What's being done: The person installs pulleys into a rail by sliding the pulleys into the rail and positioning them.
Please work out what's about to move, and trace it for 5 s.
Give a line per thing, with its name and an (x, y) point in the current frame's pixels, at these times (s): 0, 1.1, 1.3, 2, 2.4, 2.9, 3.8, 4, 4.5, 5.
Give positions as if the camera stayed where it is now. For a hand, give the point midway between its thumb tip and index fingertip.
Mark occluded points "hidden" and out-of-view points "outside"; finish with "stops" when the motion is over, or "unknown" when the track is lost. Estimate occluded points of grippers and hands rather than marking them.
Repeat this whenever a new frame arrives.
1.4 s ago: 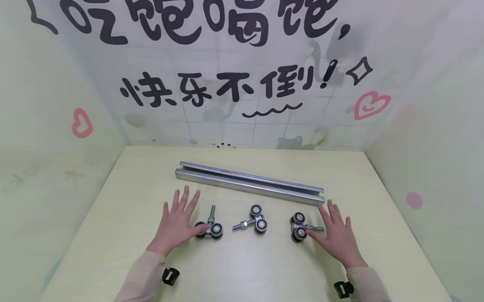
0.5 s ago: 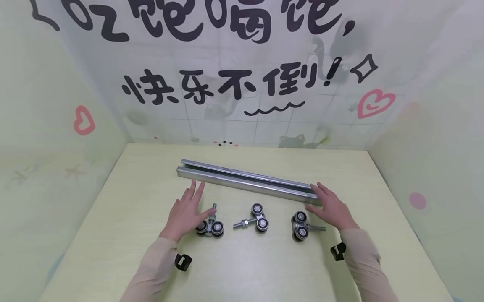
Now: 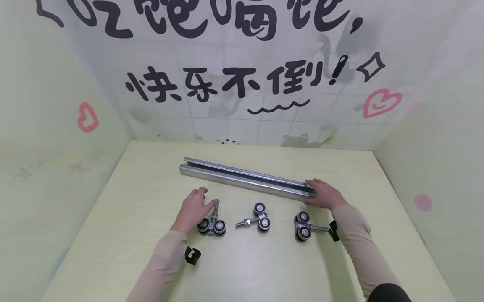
metal four-wheel pulley with bolt: (213, 224) (215, 223) (215, 223) (215, 223) (214, 222) (215, 217) (221, 202) stops
left hand: (206, 195) (212, 205) (212, 206) (209, 210) (207, 207) (210, 199) (211, 194) (211, 194) (213, 196) (208, 194)

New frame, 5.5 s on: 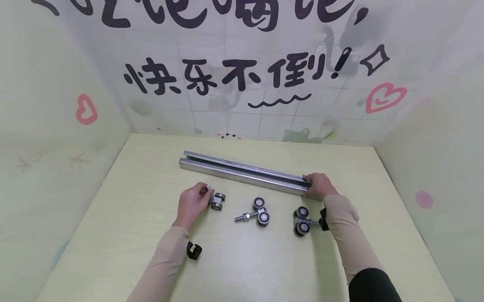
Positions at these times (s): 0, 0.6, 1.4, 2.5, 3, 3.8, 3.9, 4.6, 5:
metal four-wheel pulley with bolt: (216, 199) (216, 199) (212, 197) (192, 184) (184, 178) (174, 174) (173, 174) (169, 165) (167, 160)
left hand: (205, 189) (207, 192) (201, 189) (180, 174) (171, 168) (161, 163) (160, 162) (155, 153) (154, 149)

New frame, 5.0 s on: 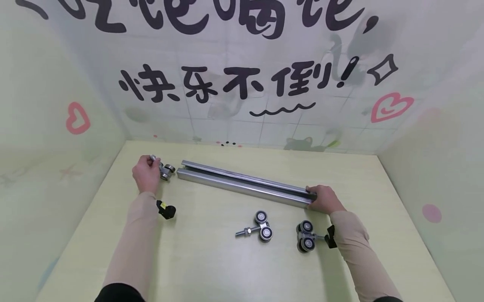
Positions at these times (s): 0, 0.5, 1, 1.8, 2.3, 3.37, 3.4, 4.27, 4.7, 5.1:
metal four-wheel pulley with bolt: (165, 169) (170, 168) (173, 165) (176, 165) (178, 166) (185, 166) (185, 166) (184, 166) (191, 166) (195, 167)
left hand: (151, 158) (155, 154) (161, 152) (166, 154) (170, 155) (178, 160) (178, 160) (178, 159) (185, 160) (190, 162)

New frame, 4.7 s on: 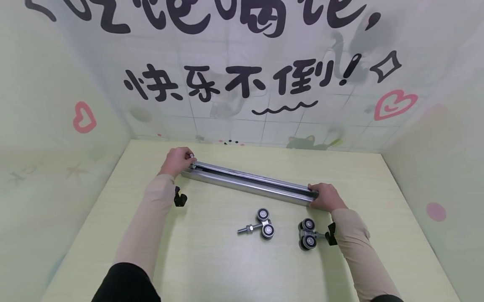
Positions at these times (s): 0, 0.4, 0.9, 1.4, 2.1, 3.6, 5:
metal four-wheel pulley with bolt: (194, 164) (198, 165) (205, 166) stops
left hand: (188, 158) (193, 160) (200, 162) (196, 163) (192, 171) stops
right hand: (303, 195) (303, 195) (302, 195) (302, 195) (302, 195) (199, 165) (197, 159)

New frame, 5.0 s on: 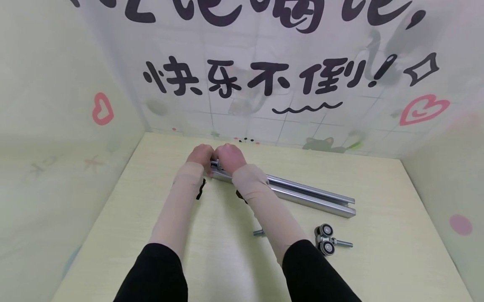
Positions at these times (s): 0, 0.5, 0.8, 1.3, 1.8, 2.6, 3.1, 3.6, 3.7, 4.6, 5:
metal four-wheel pulley with bolt: (219, 165) (224, 166) (230, 167) (238, 169) (249, 172) (265, 177) (276, 179) (283, 181) (287, 182) (309, 188) (320, 191)
right hand: (214, 157) (220, 159) (226, 161) (238, 164) (249, 167) (268, 168) (277, 174) (284, 176) (287, 177) (309, 183) (321, 187)

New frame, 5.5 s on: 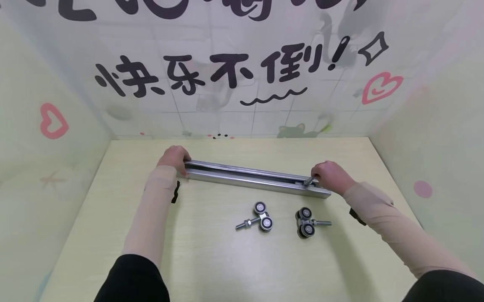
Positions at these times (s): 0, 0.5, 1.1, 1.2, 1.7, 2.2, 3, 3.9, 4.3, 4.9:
metal four-wheel pulley with bolt: (309, 181) (318, 183) (319, 183) (319, 182) hidden hidden (324, 180) stops
left hand: (183, 168) (183, 168) (182, 168) (183, 168) (182, 167) (183, 168) (185, 163) (234, 227) (234, 228) (225, 230)
right hand: (309, 178) (320, 179) (322, 177) (318, 177) (278, 181) stops

